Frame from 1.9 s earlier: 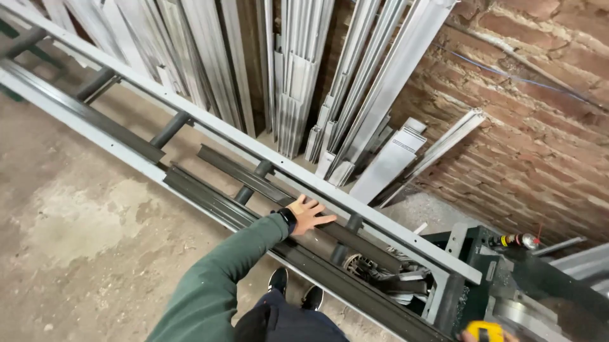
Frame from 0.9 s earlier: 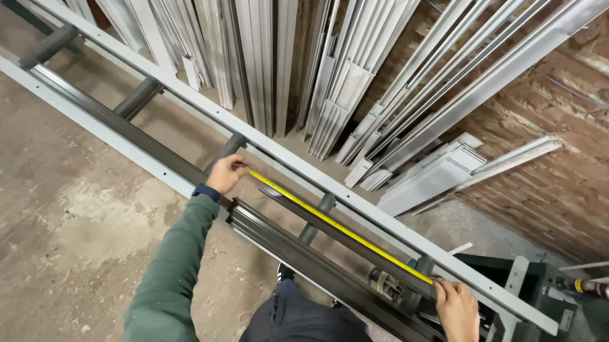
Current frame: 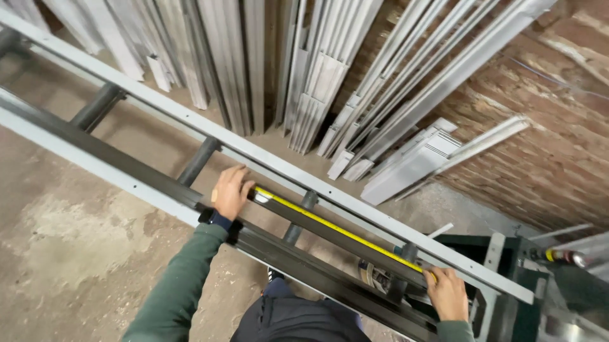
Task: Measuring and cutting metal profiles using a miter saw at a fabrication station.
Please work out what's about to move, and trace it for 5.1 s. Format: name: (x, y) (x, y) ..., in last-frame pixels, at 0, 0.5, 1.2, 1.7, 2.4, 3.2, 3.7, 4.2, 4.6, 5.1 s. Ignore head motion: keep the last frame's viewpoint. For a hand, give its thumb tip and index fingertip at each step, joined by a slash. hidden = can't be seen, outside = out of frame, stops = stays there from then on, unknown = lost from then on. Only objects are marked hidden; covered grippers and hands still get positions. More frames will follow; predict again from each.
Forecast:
yellow tape measure: (433, 277) (471, 294) (471, 312) (466, 314) (464, 315) (489, 315) outside outside outside outside
short dark metal profile: (333, 234) (293, 213) (259, 223) (246, 224) (244, 225) (307, 235) (360, 243) (324, 225) (329, 235) (352, 243)
left hand: (257, 185)/(251, 175) (328, 235)/(333, 218) (280, 234)/(287, 216) (267, 235)/(274, 218) (265, 238)/(272, 219) unknown
right hand: (426, 271)/(428, 268) (464, 288)/(469, 286) (496, 310)/(499, 316) (496, 311)/(500, 318) (493, 312)/(497, 319) (507, 313)/(504, 314) outside outside outside outside

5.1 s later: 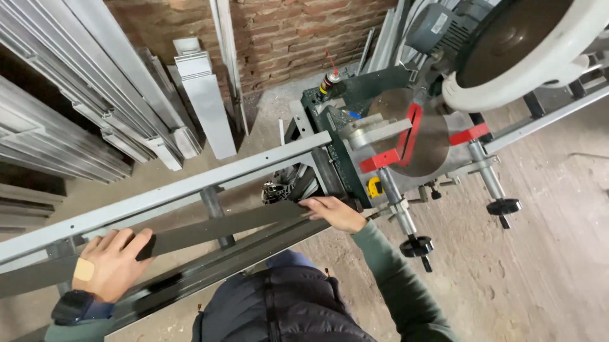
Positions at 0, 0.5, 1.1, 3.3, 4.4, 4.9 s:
short dark metal profile: (143, 249) (91, 286) (104, 334) (170, 268) (324, 169) (332, 170)
left hand: (151, 258)/(149, 233) (103, 293)/(98, 263) (103, 316)/(103, 313) outside/(7, 242) (341, 179)/(335, 153) (362, 173)/(354, 149)
right hand: (313, 201)/(304, 198) (302, 228)/(291, 233) (296, 260)/(289, 248) (301, 315)/(303, 292) (434, 269)/(432, 263) (446, 262)/(444, 256)

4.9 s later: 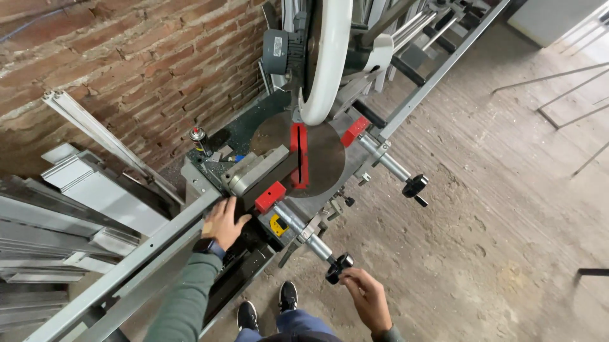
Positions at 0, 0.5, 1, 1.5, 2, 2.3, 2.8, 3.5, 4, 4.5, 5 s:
short dark metal profile: (214, 228) (220, 216) (216, 229) (211, 234) (209, 234) (210, 234) (205, 240) stops
miter saw head with white guard and lever: (324, 57) (324, 57) (324, 57) (324, 57) (325, 52) (325, 54) (317, 94) (319, 107) (319, 108) (313, 111) (313, 114)
left hand: (249, 217)/(232, 196) (252, 205)/(240, 197) (254, 203)/(238, 199) (252, 206)/(239, 205) (251, 205)/(237, 204) (250, 205)/(236, 204) stops
right hand: (348, 279)/(345, 273) (352, 297)/(350, 291) (360, 280)/(357, 273) (372, 257)/(369, 250) outside outside/(529, 14) (419, 221)/(422, 230) (402, 252)/(401, 257) (395, 260)/(398, 261) (377, 269)/(383, 269) (362, 269)/(364, 274)

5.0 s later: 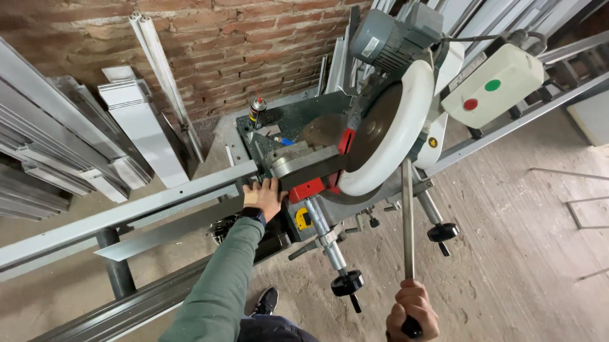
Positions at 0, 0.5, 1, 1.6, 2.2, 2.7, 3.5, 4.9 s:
short dark metal profile: (233, 207) (235, 205) (238, 205) (236, 205) (179, 221) outside outside outside
miter saw head with white guard and lever: (388, 129) (394, 136) (399, 143) (426, 77) hidden hidden hidden hidden
left hand: (284, 193)/(273, 181) (286, 193)/(274, 182) (288, 193)/(276, 181) (284, 192)/(269, 176) (130, 251)/(125, 227) outside outside outside
right hand: (405, 298)/(404, 304) (373, 301)/(381, 306) (358, 302)/(366, 306) outside (329, 165)/(322, 165) (33, 333)/(11, 303) outside outside

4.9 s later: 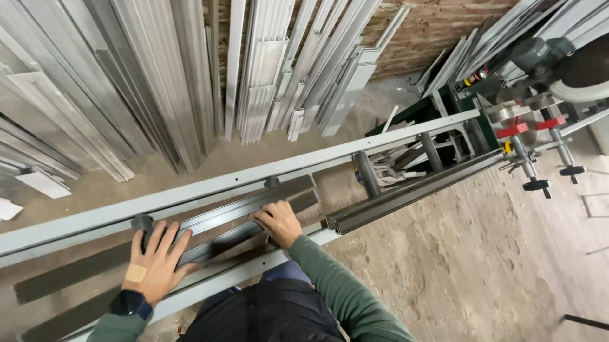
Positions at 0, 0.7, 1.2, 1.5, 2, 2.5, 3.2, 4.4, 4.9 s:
short dark metal profile: (181, 231) (193, 230) (184, 234) (177, 235) (191, 228) (193, 228) (201, 225) (165, 234) (170, 237)
short dark metal profile: (190, 259) (189, 255) (178, 258) (174, 258) (201, 242) (210, 240) (217, 240) (171, 258) (176, 260)
left hand: (193, 264)/(186, 231) (214, 249)/(210, 221) (210, 249)/(218, 219) (210, 248)/(217, 221) (169, 246)/(180, 224) (74, 313)/outside (69, 312)/(22, 305) unknown
right hand: (259, 224)/(254, 217) (312, 205)/(316, 184) (312, 204)/(315, 185) (311, 205)/(315, 187) (301, 218)/(304, 195) (312, 209)/(316, 192) (314, 208)/(320, 192) (305, 202)/(309, 185) (305, 203)/(309, 184)

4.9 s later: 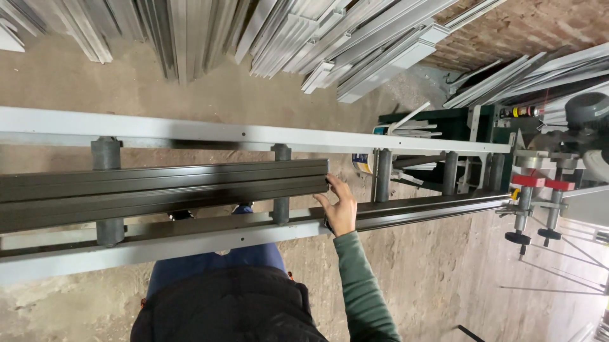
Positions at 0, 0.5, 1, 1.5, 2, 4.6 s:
short dark metal profile: (143, 181) (139, 181) (182, 180) (191, 174) (197, 178) (132, 176)
short dark metal profile: (143, 202) (141, 204) (185, 202) (194, 196) (199, 199) (134, 198)

